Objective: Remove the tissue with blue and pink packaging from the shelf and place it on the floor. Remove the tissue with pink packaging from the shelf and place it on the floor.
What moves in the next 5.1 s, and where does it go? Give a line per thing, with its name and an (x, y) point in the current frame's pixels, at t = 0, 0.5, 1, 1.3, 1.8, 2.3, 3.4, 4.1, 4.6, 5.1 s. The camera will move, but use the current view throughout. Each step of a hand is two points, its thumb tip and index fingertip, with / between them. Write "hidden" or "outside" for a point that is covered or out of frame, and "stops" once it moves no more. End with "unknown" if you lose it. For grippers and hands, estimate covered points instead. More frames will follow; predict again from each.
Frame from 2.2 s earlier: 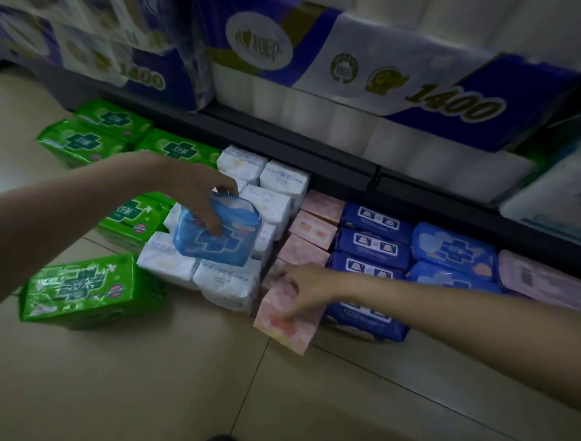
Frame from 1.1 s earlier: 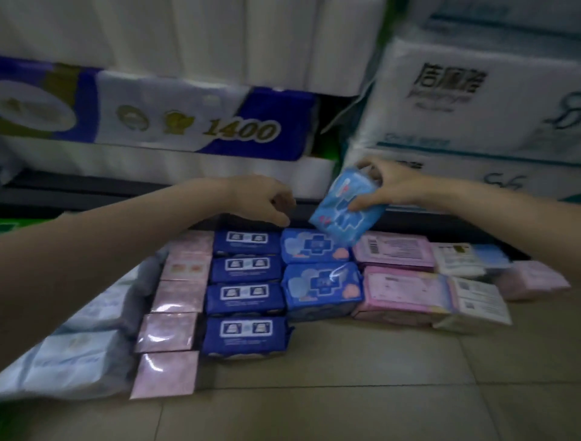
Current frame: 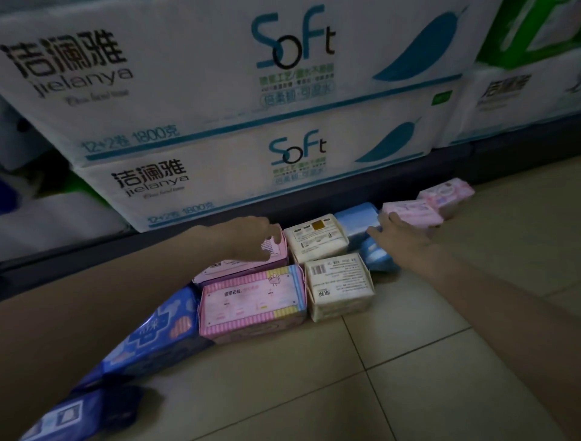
left hand: (272, 250)/(282, 236) (263, 145)/(285, 134) unknown
right hand: (393, 242)/(368, 221) (384, 115)/(374, 77) unknown

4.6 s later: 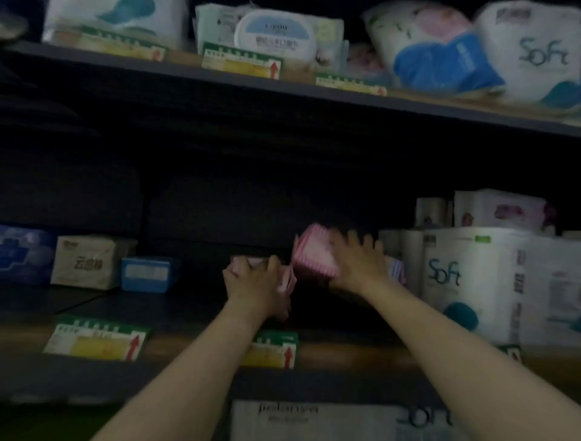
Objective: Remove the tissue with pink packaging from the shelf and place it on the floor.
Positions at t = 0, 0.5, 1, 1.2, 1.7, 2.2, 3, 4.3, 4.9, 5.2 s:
small pink tissue pack: (263, 282) (64, 198) hidden hidden outside hidden outside outside hidden hidden
large pink striped tissue pack: (343, 260) (234, 226) outside outside outside hidden hidden hidden hidden hidden
left hand: (284, 307)/(271, 260) (144, 184)/(98, 177) outside outside outside unknown
right hand: (327, 280)/(331, 225) (224, 228)/(250, 199) outside outside outside unknown

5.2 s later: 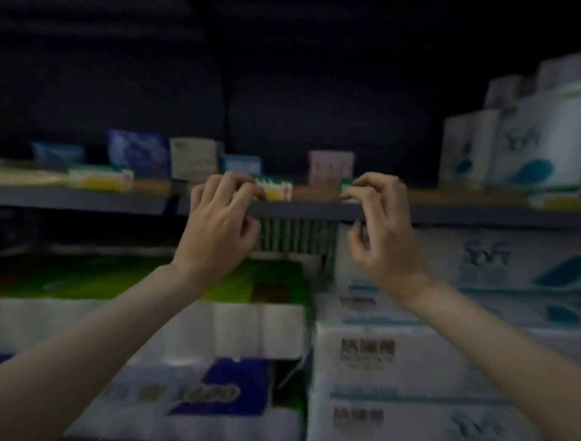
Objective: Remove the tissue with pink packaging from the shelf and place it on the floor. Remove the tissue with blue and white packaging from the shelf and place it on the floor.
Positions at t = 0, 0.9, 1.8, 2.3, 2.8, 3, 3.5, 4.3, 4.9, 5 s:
small light blue tissue pack: (242, 166) (233, 163) (216, 162) (170, 148) (161, 147) (162, 145) (160, 142) (153, 244) outside outside
cream white tissue pack: (194, 158) (194, 158) (194, 158) (194, 158) (193, 149) (201, 141) (189, 143) (254, 167) outside outside
left hand: (247, 216)/(255, 200) (178, 147)/(169, 128) (188, 148)/(172, 116) (196, 156)/(164, 138) (184, 152)/(155, 135) (185, 149)/(154, 133) (182, 147)/(155, 132) (150, 198)/(171, 202) outside outside
right hand: (356, 218)/(344, 194) (234, 174)/(237, 146) (217, 165)/(220, 156) (201, 155)/(201, 130) (188, 155)/(198, 139) (198, 158)/(211, 119) (191, 154)/(194, 128) (229, 165)/(253, 131) outside outside

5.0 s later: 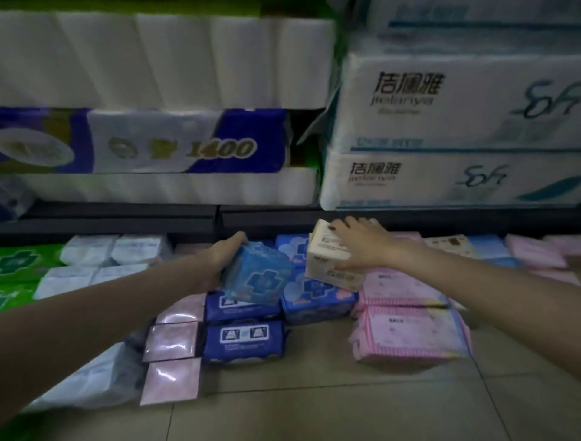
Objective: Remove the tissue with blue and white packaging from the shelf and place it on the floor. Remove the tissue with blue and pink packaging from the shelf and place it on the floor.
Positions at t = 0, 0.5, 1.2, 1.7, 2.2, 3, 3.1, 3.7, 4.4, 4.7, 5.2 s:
small light blue tissue pack: (257, 273) (480, 239) (520, 302) (533, 313) stops
cream white tissue pack: (336, 256) (434, 269) (427, 260) (518, 298) (491, 344) hidden hidden hidden hidden hidden hidden
left hand: (250, 244)/(258, 260) (459, 202)/(476, 221) (448, 259)/(440, 225) (517, 281)/(504, 262) (437, 317)/(455, 297) outside outside outside outside outside outside
right hand: (331, 268)/(331, 226) (471, 250)/(447, 213) (529, 302)/(514, 274) (528, 293)/(502, 272) (496, 355)/(477, 306) outside outside outside outside outside outside

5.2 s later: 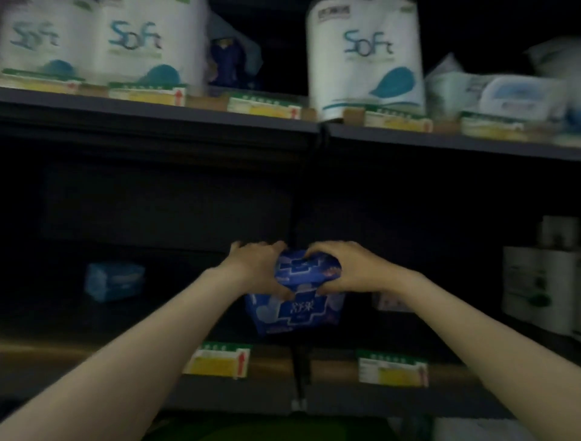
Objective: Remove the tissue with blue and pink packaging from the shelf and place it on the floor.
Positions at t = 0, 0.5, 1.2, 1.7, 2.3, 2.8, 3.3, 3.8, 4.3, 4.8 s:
large blue tissue pack with cross logo: (298, 294) (345, 308) (336, 305) (482, 312) outside outside outside outside outside outside
small pink patterned tissue pack: (393, 302) (400, 290) (404, 277) outside outside outside outside outside hidden hidden
left hand: (299, 293)/(290, 245) (350, 290)/(335, 255) (350, 290)/(330, 258) (515, 294)/(461, 253) outside outside outside outside outside outside
right hand: (312, 289)/(302, 259) (406, 295)/(396, 259) (424, 288)/(410, 253) outside outside outside outside outside outside outside

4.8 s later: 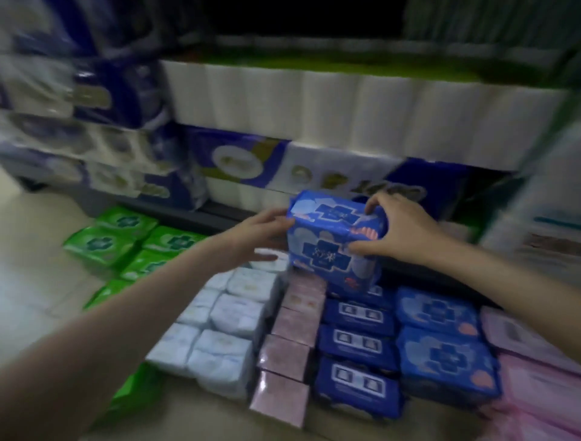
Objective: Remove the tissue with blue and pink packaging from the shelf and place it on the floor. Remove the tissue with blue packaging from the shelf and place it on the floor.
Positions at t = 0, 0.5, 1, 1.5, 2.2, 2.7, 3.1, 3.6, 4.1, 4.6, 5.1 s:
large blue tissue pack with cross logo: (335, 242) (290, 299) (472, 433) (415, 395) hidden hidden hidden hidden hidden hidden outside
left hand: (295, 221)/(299, 216) (251, 279)/(251, 267) (416, 397)/(419, 359) (356, 384)/(370, 332) (414, 142)/(421, 133) outside outside outside outside outside outside
right hand: (345, 248)/(364, 214) (305, 278)/(317, 264) (491, 416)/(494, 381) (453, 420)/(451, 381) (486, 153)/(482, 144) outside outside outside outside outside outside

